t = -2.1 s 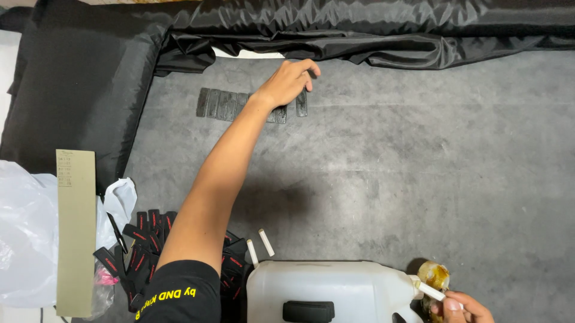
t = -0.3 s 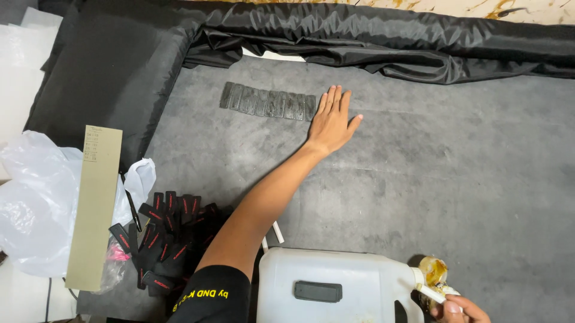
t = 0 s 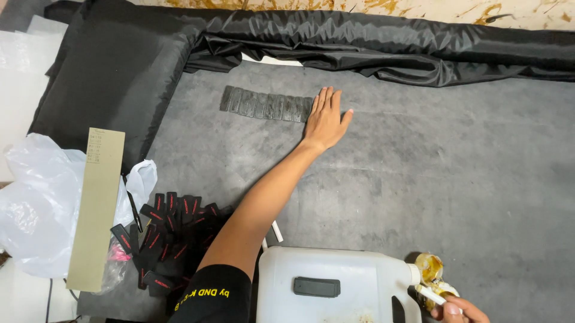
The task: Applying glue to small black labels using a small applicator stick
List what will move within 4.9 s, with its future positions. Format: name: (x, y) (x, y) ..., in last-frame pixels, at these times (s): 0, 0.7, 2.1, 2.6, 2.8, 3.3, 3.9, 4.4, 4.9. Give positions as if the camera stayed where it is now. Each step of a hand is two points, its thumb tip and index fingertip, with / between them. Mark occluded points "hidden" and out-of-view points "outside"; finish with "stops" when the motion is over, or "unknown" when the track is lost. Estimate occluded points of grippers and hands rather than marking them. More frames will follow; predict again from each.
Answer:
white glue applicator stick: (433, 295) hidden (311, 101) (310, 101) (305, 94) (387, 214) outside outside (457, 307)
small black rectangular label: (316, 287) (316, 287) (316, 287) (316, 287) (316, 287) (316, 287) (317, 281) outside outside
left hand: (350, 112)/(339, 92) (348, 113)/(341, 95) (350, 116)/(347, 103) (353, 118)/(347, 112) (353, 117)/(349, 104) (347, 175)/(355, 166) (312, 303)/(314, 279) outside outside

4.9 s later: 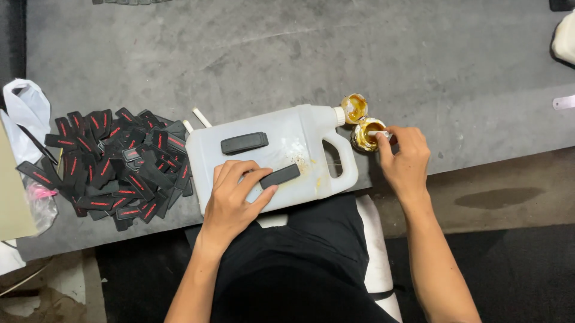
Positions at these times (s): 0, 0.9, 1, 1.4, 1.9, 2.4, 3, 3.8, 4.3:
white glue applicator stick: (379, 134) (433, 137) (394, 140) (455, 149) (325, 176) (286, 180) (281, 172) (276, 173) (276, 175)
left hand: (274, 184)/(270, 172) (271, 188)/(266, 172) (269, 187)/(265, 171) (267, 190)/(262, 174) (262, 188)/(260, 182) (261, 189)/(256, 184) (256, 189)/(249, 182) stops
right hand: (379, 134)/(385, 131) (443, 147)/(444, 139) (407, 145)/(406, 139) (473, 153)/(473, 145) (336, 179)/(337, 171) (289, 183)/(285, 180) (285, 178)/(281, 176) stops

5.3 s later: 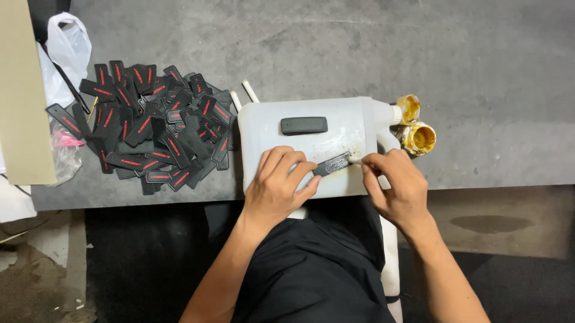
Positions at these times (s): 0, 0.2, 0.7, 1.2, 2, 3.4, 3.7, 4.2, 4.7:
white glue applicator stick: (358, 160) (351, 157) (355, 167) (350, 170) (345, 158) (330, 173) (329, 173) (326, 170) (327, 175)
right hand: (363, 162)/(361, 162) (360, 159)/(358, 159) (364, 169)/(361, 169) (355, 175)/(353, 173) (350, 162)/(346, 160) (342, 176)/(340, 174) (336, 174)/(334, 173) (335, 171)/(331, 170) (337, 179)/(332, 179)

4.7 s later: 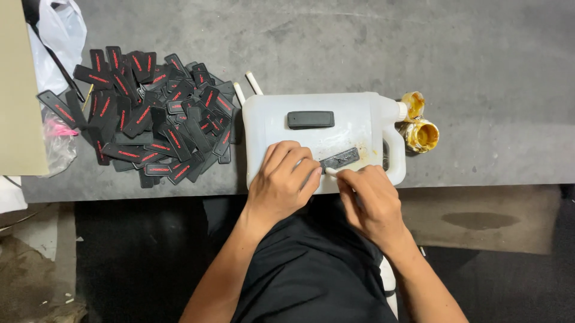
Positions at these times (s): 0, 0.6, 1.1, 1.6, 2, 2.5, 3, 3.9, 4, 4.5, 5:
white glue applicator stick: (334, 171) (437, 158) (429, 135) (429, 134) (460, 138) outside (374, 169) (340, 164) (325, 172) stops
left hand: (320, 165)/(314, 170) (318, 165)/(316, 167) (316, 162)/(318, 158) (319, 161)/(319, 159) (317, 161)/(318, 159) (317, 161)/(317, 160) (316, 161)/(318, 159) (311, 161)/(314, 158) stops
right hand: (345, 175)/(340, 175) (438, 163)/(444, 159) (429, 134)/(436, 134) (427, 134)/(434, 135) (472, 137)/(466, 145) outside (385, 172)/(386, 167) (345, 171)/(341, 171) (336, 174)/(332, 175) stops

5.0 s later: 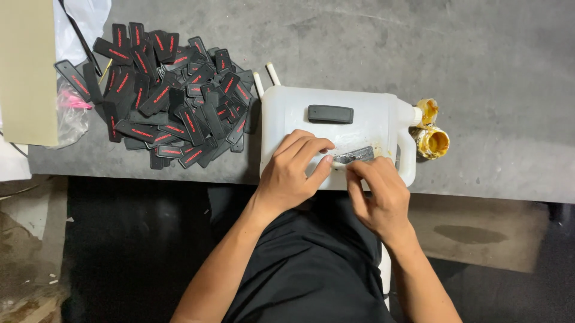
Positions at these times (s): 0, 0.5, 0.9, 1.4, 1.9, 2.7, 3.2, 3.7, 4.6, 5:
white glue applicator stick: (341, 165) (340, 161) (348, 168) (350, 165) (379, 149) (353, 164) (381, 186) (413, 189) (420, 34) outside
small black rectangular label: (353, 157) (353, 157) (353, 157) (353, 157) (353, 157) (353, 157) (353, 157) (354, 152) outside outside
left hand: (330, 153)/(334, 147) (330, 153)/(334, 147) (330, 152)/(334, 146) (331, 152)/(335, 146) (332, 152)/(336, 146) (333, 152)/(337, 146) (340, 164)/(342, 148) (342, 161)/(348, 149) outside outside
right hand: (354, 167)/(348, 168) (354, 165)/(348, 166) (356, 171)/(350, 174) (364, 169)/(359, 170) (384, 153)/(380, 152) (362, 168)/(358, 168) (391, 190)/(388, 189) (424, 191)/(422, 188) (430, 33)/(426, 35) outside

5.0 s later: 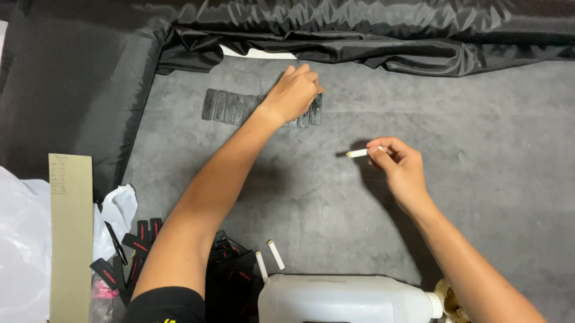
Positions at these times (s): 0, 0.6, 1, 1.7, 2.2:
white glue applicator stick: (365, 152) (364, 152) (386, 167) (418, 194) (438, 311)
left hand: (312, 95)/(319, 97) (317, 84)/(329, 88) (320, 75)/(332, 79) (329, 76)/(332, 81) (324, 317)/(327, 297)
right hand: (371, 150)/(369, 145) (370, 150)/(367, 145) (395, 164)/(391, 164) (429, 193)/(425, 192) (457, 318)/(446, 300)

